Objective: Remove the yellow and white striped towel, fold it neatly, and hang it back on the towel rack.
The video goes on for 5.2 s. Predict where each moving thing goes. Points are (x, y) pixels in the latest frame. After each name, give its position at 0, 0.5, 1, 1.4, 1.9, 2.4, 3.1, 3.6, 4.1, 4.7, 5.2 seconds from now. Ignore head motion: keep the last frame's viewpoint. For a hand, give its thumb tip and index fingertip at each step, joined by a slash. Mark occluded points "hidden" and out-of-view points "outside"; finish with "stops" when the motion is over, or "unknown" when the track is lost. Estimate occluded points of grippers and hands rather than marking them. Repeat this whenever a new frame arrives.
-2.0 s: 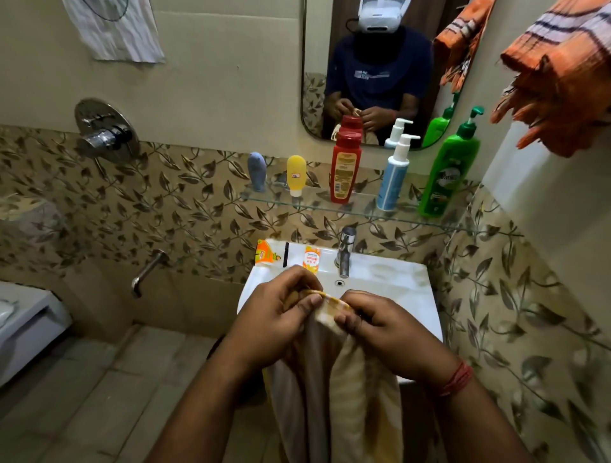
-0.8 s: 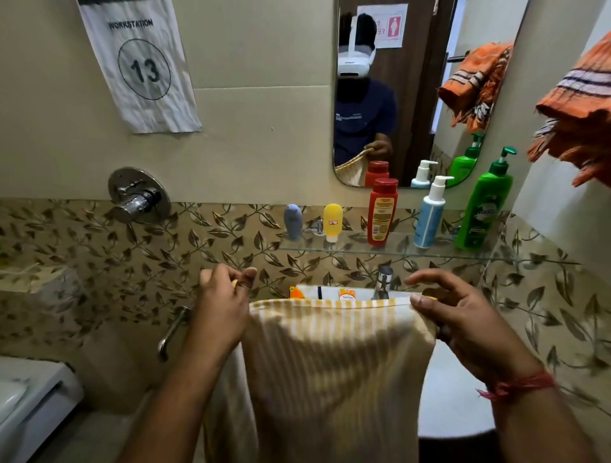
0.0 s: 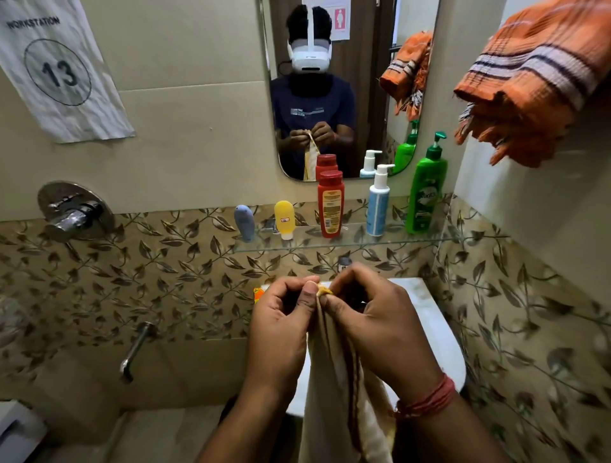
yellow and white striped towel: (342, 391) (348, 422) (293, 410) (246, 404) (212, 401) (226, 418) (268, 407) (310, 423) (312, 417) (313, 387) (323, 368)
left hand: (313, 284)/(319, 282) (310, 305)/(321, 294) (174, 312)/(175, 296) (111, 310)/(111, 295) (207, 281)/(210, 268) (172, 281)/(173, 267) (215, 282)/(219, 266) (144, 330)/(141, 314) (169, 319)/(165, 304) (159, 287)/(157, 275) (178, 269)/(177, 258)
right hand: (321, 296)/(329, 296) (325, 327)/(334, 314) (372, 366)/(369, 370) (389, 340)/(370, 341) (214, 334)/(219, 316) (259, 369)/(243, 365) (315, 384)/(301, 384) (398, 339)/(387, 326) (409, 355)/(419, 358) (415, 307)/(422, 296) (441, 274)/(436, 255)

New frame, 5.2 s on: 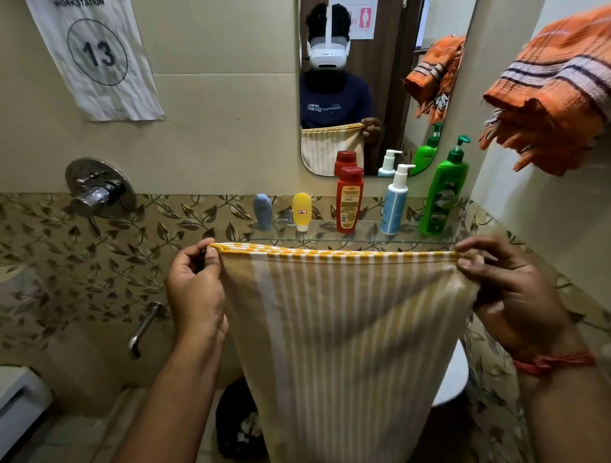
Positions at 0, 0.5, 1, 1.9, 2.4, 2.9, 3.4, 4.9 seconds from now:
yellow and white striped towel: (344, 348) (337, 358) (348, 385) (329, 377) (336, 361) (347, 351) (352, 336) (371, 349)
left hand: (208, 247)/(208, 236) (238, 258)/(235, 247) (321, 279)/(321, 267) (303, 288)/(307, 274) (270, 264)/(272, 250) (273, 250)/(274, 236) (285, 243)/(283, 227) (344, 295)/(337, 284)
right hand: (465, 267)/(460, 250) (427, 286)/(422, 271) (333, 305)/(332, 277) (325, 340)/(332, 330) (380, 318)/(390, 321) (379, 280)/(394, 278) (406, 259)/(413, 221) (398, 295)/(382, 273)

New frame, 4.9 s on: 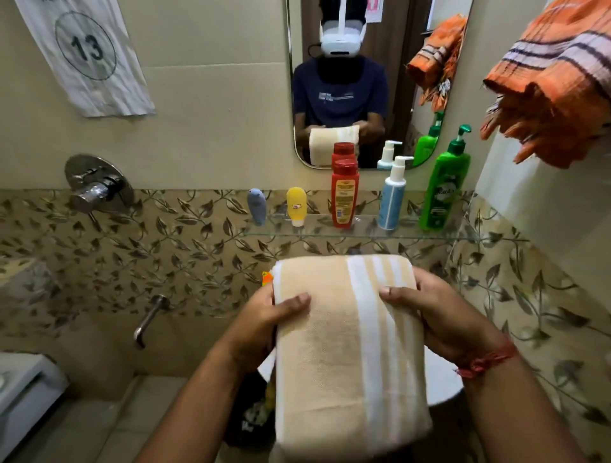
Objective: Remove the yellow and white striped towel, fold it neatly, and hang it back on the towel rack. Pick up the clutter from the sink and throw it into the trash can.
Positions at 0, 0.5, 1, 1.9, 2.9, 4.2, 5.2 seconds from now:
yellow and white striped towel: (348, 353) (346, 318) (349, 319) outside outside outside outside
left hand: (320, 297)/(318, 284) (307, 262)/(285, 230) (299, 233)/(300, 213) outside unknown
right hand: (378, 298)/(365, 273) (392, 265)/(393, 242) (384, 258)/(393, 225) unknown

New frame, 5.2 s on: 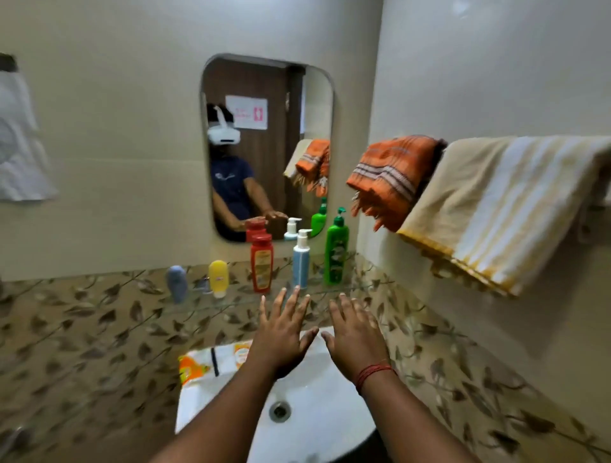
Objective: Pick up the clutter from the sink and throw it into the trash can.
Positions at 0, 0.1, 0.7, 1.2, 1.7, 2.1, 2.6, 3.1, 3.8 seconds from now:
orange packet: (192, 369) (192, 369) (192, 369) (192, 369) (178, 375) (118, 441) (105, 457) outside outside
white and orange tube: (242, 354) (242, 354) (242, 354) (242, 354) (230, 353) (191, 376) (184, 380) (142, 375) outside
left hand: (316, 325)/(307, 298) (300, 351)/(290, 325) (228, 403)/(219, 381) (205, 414)/(205, 382) (181, 391)/(191, 367) (115, 459)/(115, 446) outside/(106, 462) outside outside
right hand: (321, 332)/(331, 301) (303, 348)/(313, 317) (245, 373)/(255, 349) (232, 376)/(244, 354) (241, 383)/(235, 365) (194, 398)/(181, 382) (181, 389)/(188, 378) (153, 382)/(151, 372) outside

